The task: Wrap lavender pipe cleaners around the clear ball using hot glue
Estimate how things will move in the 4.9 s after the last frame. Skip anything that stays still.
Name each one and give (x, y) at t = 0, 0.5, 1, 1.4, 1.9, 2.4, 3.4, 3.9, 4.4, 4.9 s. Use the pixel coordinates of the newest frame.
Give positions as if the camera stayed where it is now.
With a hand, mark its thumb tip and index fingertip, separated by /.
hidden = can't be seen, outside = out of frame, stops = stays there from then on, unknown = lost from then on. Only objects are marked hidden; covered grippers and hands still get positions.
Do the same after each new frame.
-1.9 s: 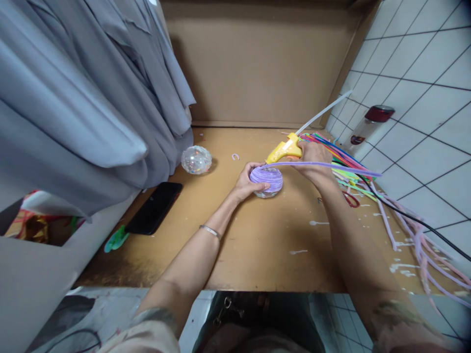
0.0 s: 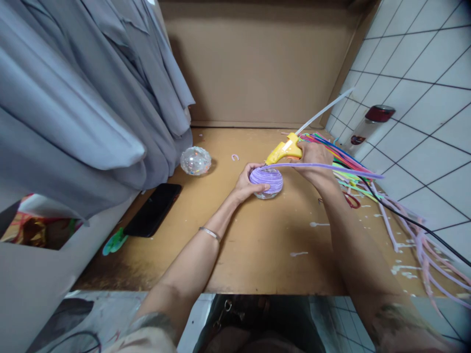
yellow hot glue gun: (286, 149) (284, 150) (285, 149) (286, 149) (294, 150) (296, 174) (310, 181) stops
left hand: (270, 189)/(261, 168) (271, 189)/(261, 169) (271, 189)/(262, 168) (271, 188)/(261, 168) (270, 189)/(261, 169) (271, 189)/(261, 168) (275, 193)/(265, 170) (276, 195)/(266, 171) (263, 176)/(263, 172) (261, 172)/(262, 174)
right hand: (285, 155)/(293, 156) (288, 157)/(291, 155) (286, 158)/(290, 155) (286, 158)/(294, 157) (296, 160)/(302, 158) (294, 175)/(304, 170) (275, 171)/(276, 172) (276, 174)/(276, 175) (274, 177)/(274, 177) (273, 178)/(274, 179)

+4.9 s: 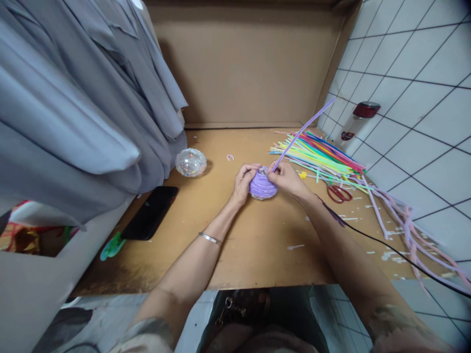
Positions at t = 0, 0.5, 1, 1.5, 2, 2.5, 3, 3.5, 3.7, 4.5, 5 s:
left hand: (256, 170)/(257, 172) (256, 170)/(256, 172) (256, 171)/(255, 172) (259, 174)/(256, 172) (259, 175)/(255, 172) (259, 173)/(251, 167) (258, 171)/(254, 170) (276, 189)/(257, 166) stops

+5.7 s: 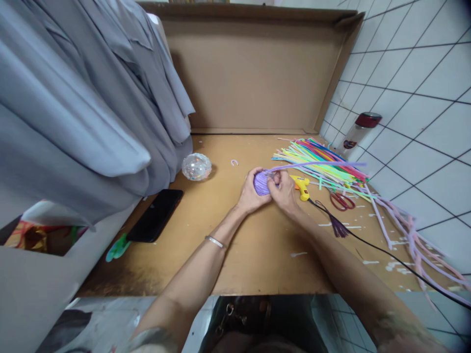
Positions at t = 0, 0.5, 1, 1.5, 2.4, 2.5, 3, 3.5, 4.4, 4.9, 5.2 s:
clear ball wrapped in lavender pipe cleaner: (263, 183) (257, 180) (254, 173) (256, 176) (260, 177) stops
yellow hot glue gun: (301, 184) (301, 184) (296, 180) (296, 147) (278, 147) stops
left hand: (273, 194)/(261, 169) (272, 189)/(254, 168) (261, 176)/(244, 160) (260, 178)/(246, 159) (267, 183)/(253, 161) stops
right hand: (269, 180)/(269, 174) (267, 184)/(264, 176) (290, 183)/(308, 183) (294, 162)/(306, 156) (283, 158)/(287, 152) (283, 159)/(286, 153) (282, 159)/(285, 154) (281, 157)/(285, 154) (286, 158)/(287, 155) stops

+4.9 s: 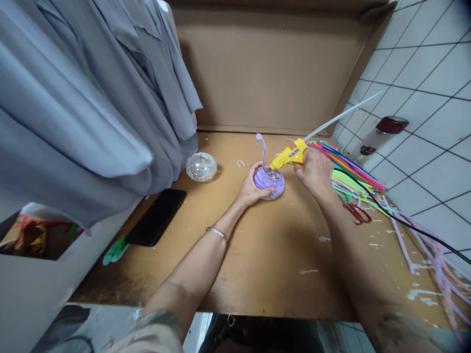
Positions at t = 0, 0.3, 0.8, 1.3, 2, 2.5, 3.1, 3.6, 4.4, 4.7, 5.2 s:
yellow hot glue gun: (291, 153) (291, 153) (291, 153) (297, 152) (316, 195) stops
right hand: (299, 164)/(299, 162) (298, 164)/(299, 161) (297, 163)/(299, 161) (297, 166)/(302, 162) (294, 236)/(290, 231) (266, 336)/(263, 301) (262, 308)/(260, 303) unknown

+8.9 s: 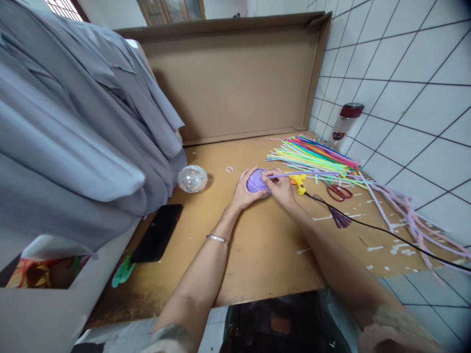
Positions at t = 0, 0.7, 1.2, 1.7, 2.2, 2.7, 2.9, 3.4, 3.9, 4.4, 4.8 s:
left hand: (268, 192)/(258, 169) (267, 191)/(259, 171) (268, 193)/(258, 171) (263, 185)/(249, 169) (252, 179)/(247, 165) (256, 181)/(246, 167) (258, 183)/(245, 168) (261, 185)/(247, 169) stops
right hand: (263, 178)/(262, 180) (262, 177)/(261, 179) (262, 178)/(261, 178) (262, 178)/(265, 167) (250, 187)/(264, 162) (252, 188)/(263, 165) (252, 190)/(261, 167) (253, 190)/(260, 170) (256, 190)/(252, 174) stops

